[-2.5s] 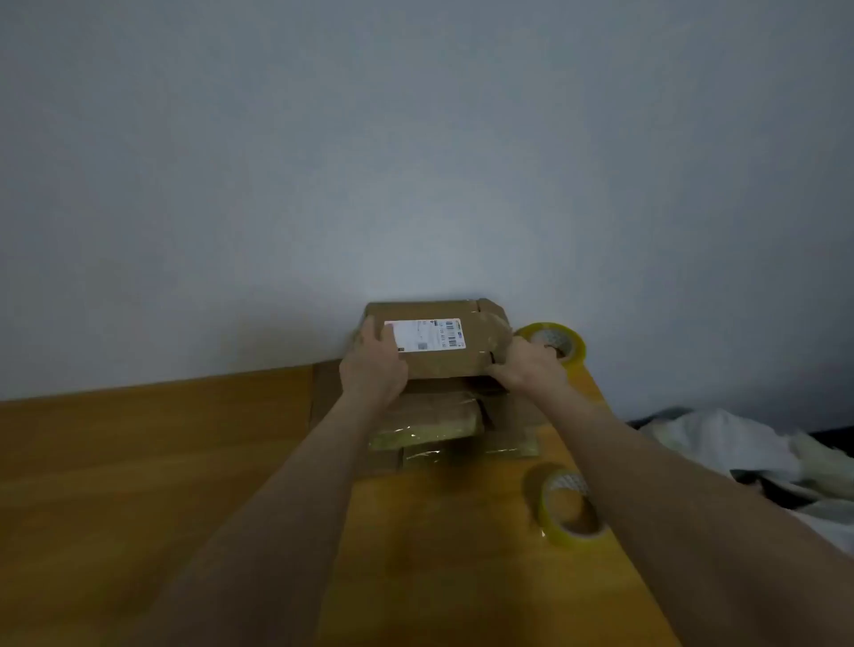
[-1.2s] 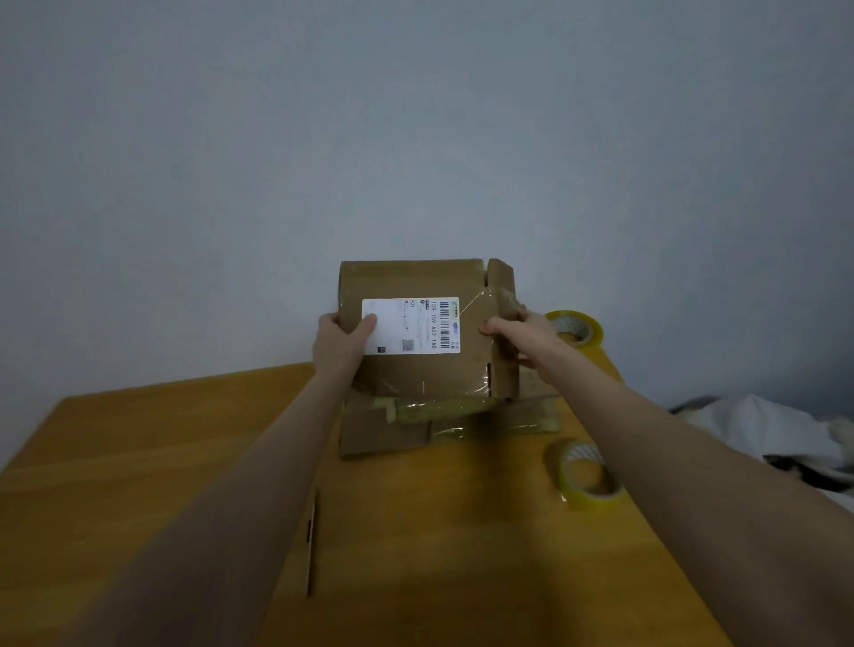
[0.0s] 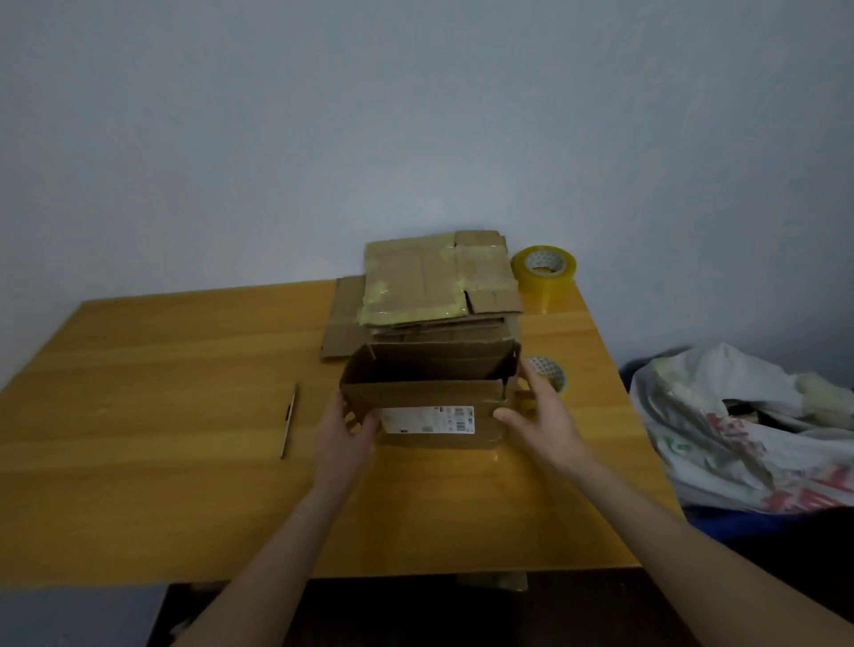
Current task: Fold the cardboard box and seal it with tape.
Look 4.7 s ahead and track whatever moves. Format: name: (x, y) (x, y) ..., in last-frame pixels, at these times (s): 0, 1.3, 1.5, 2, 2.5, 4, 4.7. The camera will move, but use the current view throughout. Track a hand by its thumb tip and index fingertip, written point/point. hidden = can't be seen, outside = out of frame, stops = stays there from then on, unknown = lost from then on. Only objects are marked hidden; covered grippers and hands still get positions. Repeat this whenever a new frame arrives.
thin yellow tape roll: (543, 378) (543, 378) (543, 378) (543, 378) (543, 378) (446, 348) (434, 348)
left hand: (378, 409)/(362, 378) (384, 385)/(388, 379) (380, 389)/(386, 353) (396, 371)/(411, 343) (422, 396)/(437, 353) (399, 371)/(398, 340) (400, 338)/(400, 358)
right hand: (492, 410)/(518, 353) (487, 380)/(508, 349) (480, 383)/(485, 331) (481, 363)/(474, 349) (482, 359)/(483, 342) (422, 312)/(437, 335) (391, 317)/(406, 328)

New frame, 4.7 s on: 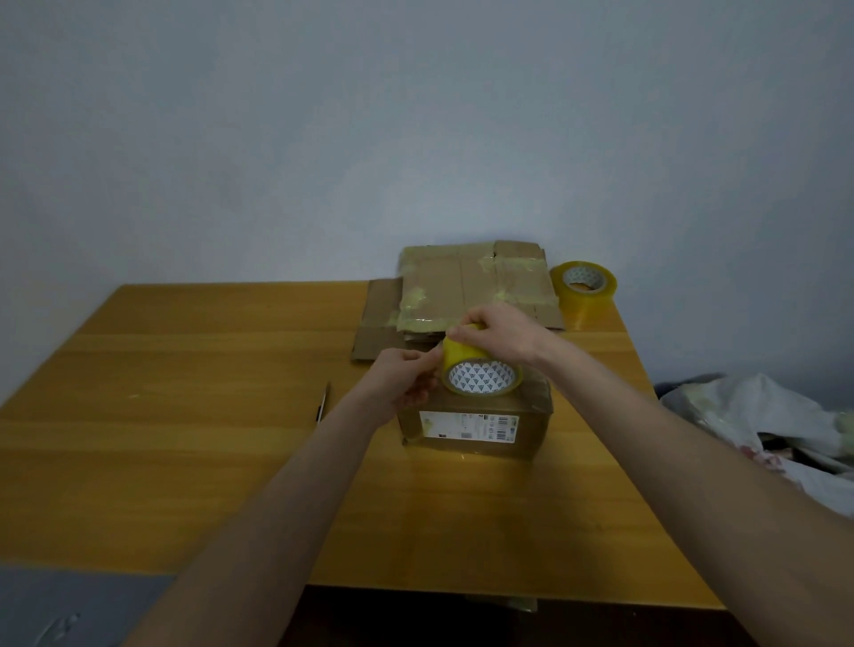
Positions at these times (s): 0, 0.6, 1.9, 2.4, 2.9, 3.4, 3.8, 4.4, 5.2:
small cardboard box with white label: (475, 414) (475, 414) (475, 414) (491, 413) (498, 408) (496, 408) (496, 408) (451, 402) (451, 400)
thin yellow tape roll: (482, 363) (464, 360) (463, 364) (474, 359) (542, 357) (596, 368) (607, 366) (534, 363) (597, 378)
left hand: (446, 350)/(444, 369) (405, 345)/(402, 363) (400, 376)/(383, 347) (441, 409)/(435, 360) (445, 404)/(450, 356) (450, 401)/(458, 354) (465, 424)/(472, 371) (443, 415)/(446, 368) (490, 415)/(479, 354)
right hand: (442, 328)/(454, 341) (447, 360)/(450, 312) (428, 360)/(438, 309) (471, 364)/(475, 326) (507, 361)/(513, 322) (549, 360)/(536, 319) (565, 362)/(558, 353) (499, 362)/(497, 322) (525, 362)/(524, 330)

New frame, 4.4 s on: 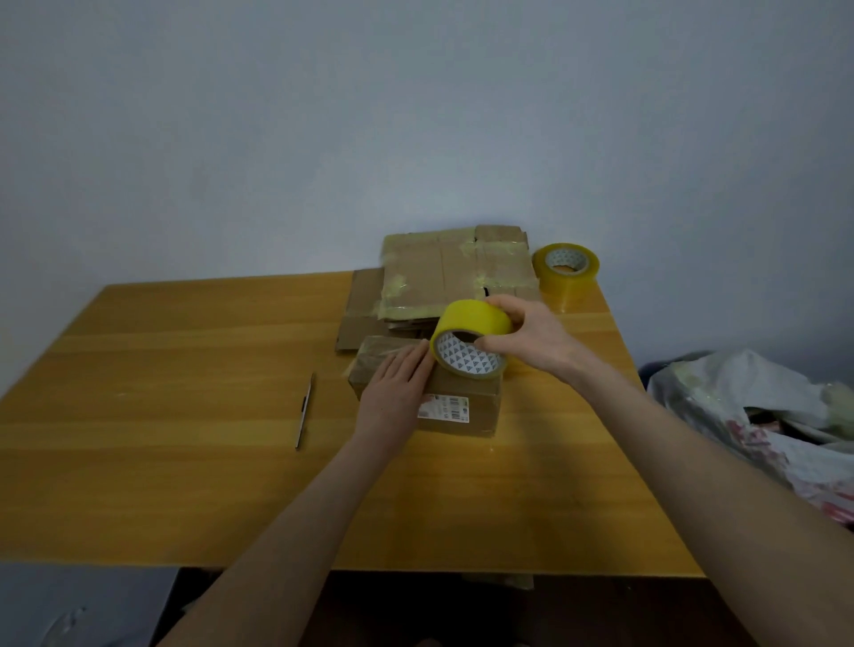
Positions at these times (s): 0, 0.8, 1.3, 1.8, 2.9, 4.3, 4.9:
small cardboard box with white label: (430, 387) (429, 385) (420, 382) (423, 383) (384, 369) (379, 357) (384, 356)
thin yellow tape roll: (471, 339) (516, 349) (558, 363) (541, 396) (482, 383) (484, 382) (500, 384)
slim metal utility knife: (306, 411) (306, 411) (306, 411) (306, 411) (304, 396) (447, 347) (451, 352)
left hand: (424, 400)/(425, 354) (468, 398)/(456, 338) (464, 392)/(451, 335) (459, 402)/(481, 354) (307, 420)/(303, 396) (436, 349)/(433, 350) (445, 359)/(441, 350)
right hand: (472, 345)/(470, 305) (496, 344)/(496, 312) (518, 324)/(536, 341) (504, 369)/(524, 367) (458, 351)/(479, 369) (461, 362)/(477, 374) (482, 362)/(493, 356)

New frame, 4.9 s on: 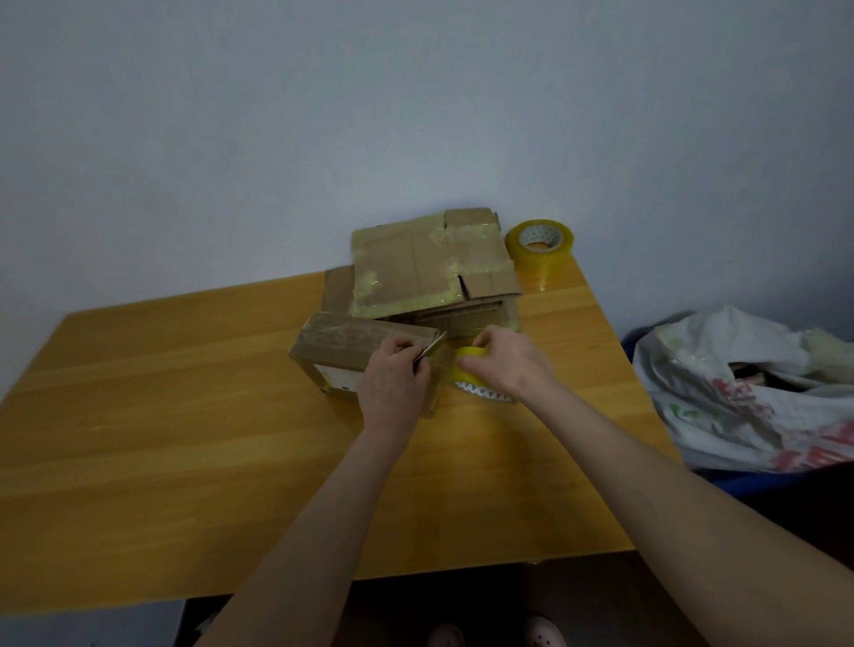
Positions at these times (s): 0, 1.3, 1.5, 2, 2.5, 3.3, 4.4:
thin yellow tape roll: (482, 375) (480, 364) (491, 369) (489, 386) (485, 387) (479, 389) (477, 349)
slim metal utility knife: (428, 348) (422, 334) (419, 331) (421, 351) (422, 363) hidden (426, 479)
left hand: (423, 356)/(418, 346) (428, 352)/(410, 342) (420, 351)/(405, 344) (409, 357)/(417, 341) (408, 364)/(422, 346) (414, 375)/(421, 374) (442, 344)/(414, 313)
right hand: (460, 355)/(472, 346) (454, 351)/(477, 338) (465, 353)/(483, 343) (463, 346)/(465, 351) (465, 347)/(459, 353) (462, 343)/(455, 355) (475, 329)/(475, 312)

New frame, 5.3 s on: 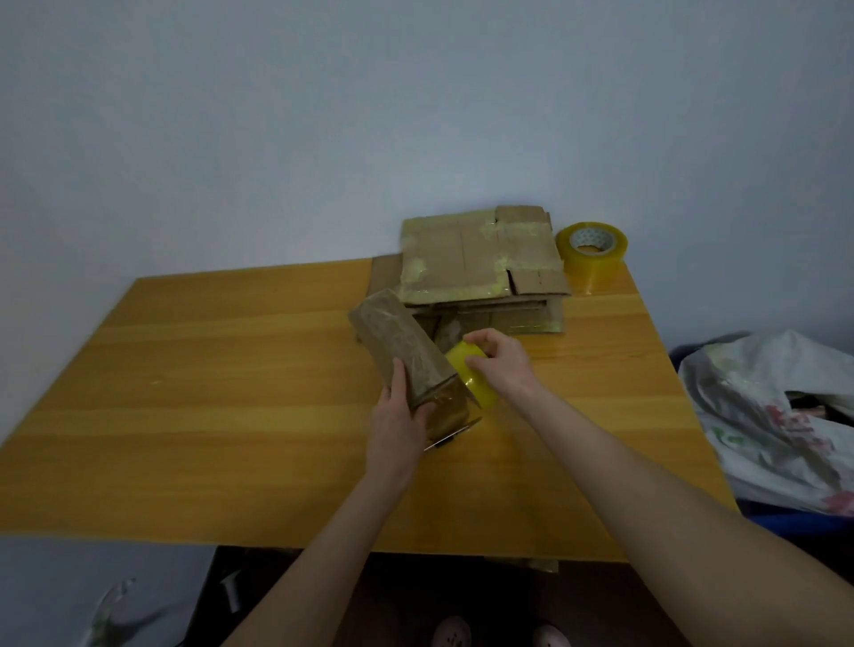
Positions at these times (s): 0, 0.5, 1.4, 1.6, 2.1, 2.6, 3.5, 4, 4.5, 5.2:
small cardboard box with white label: (415, 363) (434, 386) (487, 376) (510, 361) (521, 369) (564, 370) (518, 367) (524, 374) stops
thin yellow tape roll: (475, 374) (504, 399) (555, 387) (573, 395) (584, 410) (631, 402) (606, 392) (594, 389) (607, 388) (623, 415)
left hand: (430, 405)/(394, 354) (432, 431)/(423, 381) (472, 409)/(477, 370) (491, 402)/(497, 363) (525, 413)/(513, 355) (584, 416)/(558, 352) (509, 420)/(514, 357) (547, 344)/(542, 349) (505, 360)/(509, 368) (464, 378)/(470, 388)
right hand: (469, 358)/(464, 340) (491, 377)/(489, 358) (545, 369)/(543, 353) (562, 374)/(565, 359) (575, 384)/(579, 368) (620, 377)/(621, 360) (595, 358)/(597, 352) (564, 367)/(568, 335) (576, 376)/(596, 388) (604, 409)/(610, 398)

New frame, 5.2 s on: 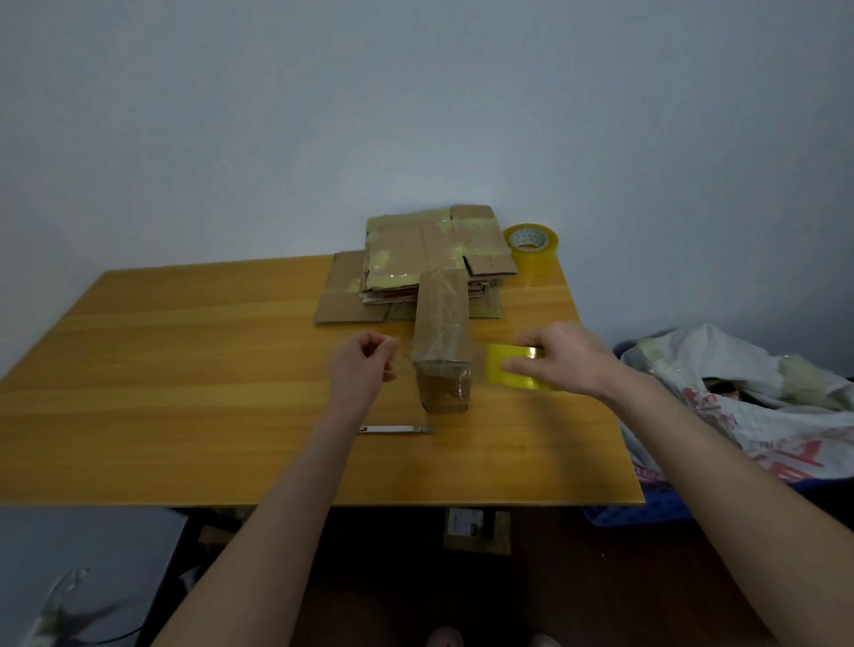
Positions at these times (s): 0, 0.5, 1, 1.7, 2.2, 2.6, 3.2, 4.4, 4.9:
thin yellow tape roll: (518, 367) (517, 362) (503, 362) (492, 366) (509, 366) (499, 367) (498, 377) (514, 363) (515, 357)
slim metal utility knife: (392, 430) (392, 430) (392, 430) (392, 430) (392, 430) (392, 430) (387, 409) (483, 332) (486, 337)
left hand: (390, 339)/(393, 347) (380, 348)/(382, 357) (403, 351)/(395, 354) (431, 382)/(451, 343) (425, 375)/(449, 344) (395, 376)/(393, 343) (376, 428)/(374, 424) (446, 355)/(448, 335) (447, 353)/(451, 335)
right hand: (500, 361)/(510, 356) (494, 350)/(495, 334) (485, 350)/(486, 334) (473, 361)/(474, 341) (488, 358)/(490, 340) (479, 355)/(477, 343) (475, 358)/(476, 346) (489, 357)/(497, 342) (492, 347)/(510, 344)

